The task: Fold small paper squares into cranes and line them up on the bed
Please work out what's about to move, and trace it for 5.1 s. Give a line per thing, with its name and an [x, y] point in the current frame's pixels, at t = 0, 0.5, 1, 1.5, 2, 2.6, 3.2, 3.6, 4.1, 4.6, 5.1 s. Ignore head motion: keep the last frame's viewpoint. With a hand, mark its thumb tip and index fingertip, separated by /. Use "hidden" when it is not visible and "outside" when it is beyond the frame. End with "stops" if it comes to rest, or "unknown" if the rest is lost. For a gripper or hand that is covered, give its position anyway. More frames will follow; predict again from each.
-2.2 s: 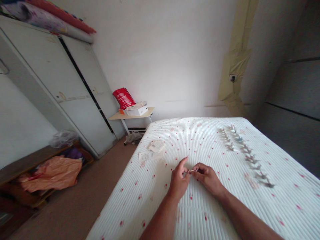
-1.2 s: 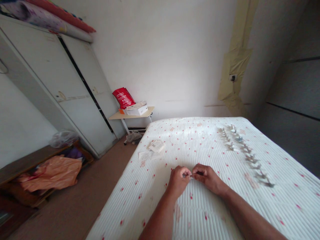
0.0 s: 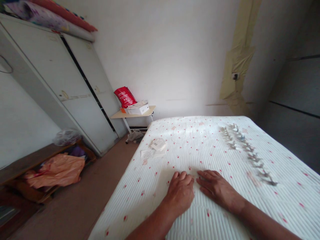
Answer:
left hand: [194, 189]/[195, 184] [195, 190]/[196, 184] [194, 188]/[196, 183] [194, 189]/[197, 181] [194, 190]/[196, 181] [193, 189]/[195, 183] [183, 183]/[186, 181] [192, 179]/[188, 177] [186, 178]/[186, 175] [183, 173]/[184, 172] [189, 174]/[186, 171]
right hand: [202, 188]/[196, 183] [201, 174]/[198, 170] [201, 176]/[197, 169] [205, 176]/[200, 167] [203, 179]/[198, 168] [199, 180]/[196, 185] stops

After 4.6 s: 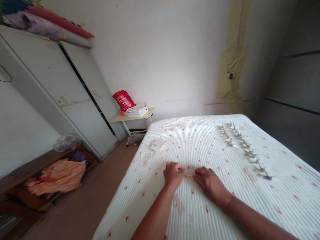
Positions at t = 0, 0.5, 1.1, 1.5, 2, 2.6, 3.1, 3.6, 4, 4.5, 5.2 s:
small folded origami paper: [189, 177] [192, 177] [190, 177] [189, 177] [192, 177] [194, 177] [194, 177] [194, 176] [191, 172] [191, 168] [189, 173]
left hand: [183, 172]/[183, 171] [188, 173]/[185, 170] [185, 174]/[184, 171] [181, 173]/[183, 171] [189, 176]/[184, 172] [188, 176]/[186, 173] [187, 176]/[187, 176] [187, 178]/[192, 173] [187, 176]/[192, 168] [185, 172]/[188, 171] [183, 173]/[186, 174]
right hand: [196, 178]/[196, 182] [197, 178]/[194, 181] [196, 179]/[195, 182] [196, 178]/[195, 182] [196, 181]/[193, 181] [203, 178]/[200, 181] [202, 179]/[200, 183] [204, 177]/[199, 180] [200, 171]/[193, 168] [200, 169]/[192, 168] [195, 171]/[187, 171]

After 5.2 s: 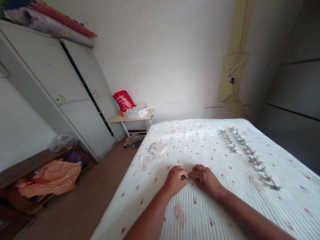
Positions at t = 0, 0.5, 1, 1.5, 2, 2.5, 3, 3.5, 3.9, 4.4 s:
small folded origami paper: [191, 179] [191, 182] [190, 180] [191, 182] [191, 182] [190, 180] [189, 179] [189, 176] [189, 173] [190, 172]
left hand: [184, 180]/[188, 181] [184, 182]/[188, 183] [186, 184]/[187, 186] [186, 184]/[187, 183] [187, 183]/[188, 183] [186, 184]/[190, 181] [188, 184]/[190, 180] [188, 177]/[190, 174] [187, 174]/[191, 167] [190, 172]/[191, 166]
right hand: [197, 177]/[189, 178] [196, 176]/[193, 181] [196, 184]/[197, 189] [195, 183]/[197, 187] unknown

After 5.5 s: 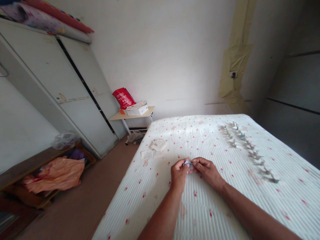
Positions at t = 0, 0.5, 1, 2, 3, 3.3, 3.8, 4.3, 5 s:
small folded origami paper: [189, 164] [188, 164] [190, 166] [191, 166] [192, 168] stops
left hand: [190, 164]/[189, 160] [191, 164]/[191, 165] [192, 166]/[194, 165] [193, 171]/[196, 165] [190, 165]/[194, 164] [191, 164]/[193, 166] [193, 164]/[193, 166] [192, 165]/[193, 169] [195, 169]/[194, 163]

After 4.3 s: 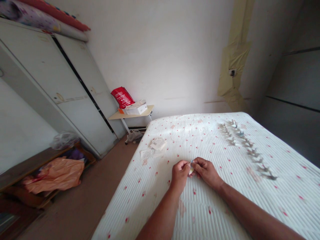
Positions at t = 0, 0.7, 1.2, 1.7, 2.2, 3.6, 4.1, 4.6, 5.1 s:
small folded origami paper: [191, 168] [192, 168] [191, 168] [191, 168] [191, 171] [193, 171] [193, 173] [193, 171] [194, 175]
left hand: [191, 163]/[193, 167] [194, 167]/[193, 161] [191, 169]/[189, 156] [190, 170]/[189, 155] [191, 174]/[189, 154] [192, 171]/[191, 175] [191, 174]/[191, 175] [191, 175]/[191, 176] [193, 184]/[197, 180]
right hand: [191, 163]/[192, 168] [193, 163]/[194, 169] [193, 164]/[192, 162] [194, 164]/[195, 167] [193, 170]/[193, 172] [194, 173]/[197, 177] [195, 172]/[195, 176] [197, 176]/[195, 176] [199, 176]/[196, 178]

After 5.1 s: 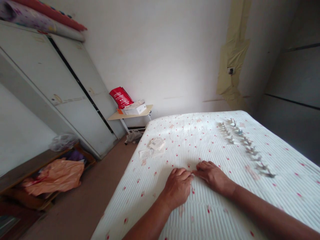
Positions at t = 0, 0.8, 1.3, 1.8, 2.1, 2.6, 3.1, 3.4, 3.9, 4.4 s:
left hand: [191, 183]/[195, 179] [191, 183]/[195, 180] [191, 183]/[196, 180] [191, 185]/[196, 181] [188, 184]/[195, 181] [188, 169]/[187, 169] [189, 171]/[187, 169] [182, 173]/[183, 171] [186, 171]/[185, 169] [184, 174]/[184, 171]
right hand: [198, 175]/[195, 177] [200, 171]/[197, 173] [195, 169]/[195, 169] [201, 168]/[197, 167] [198, 172]/[194, 174] [197, 170]/[196, 173] stops

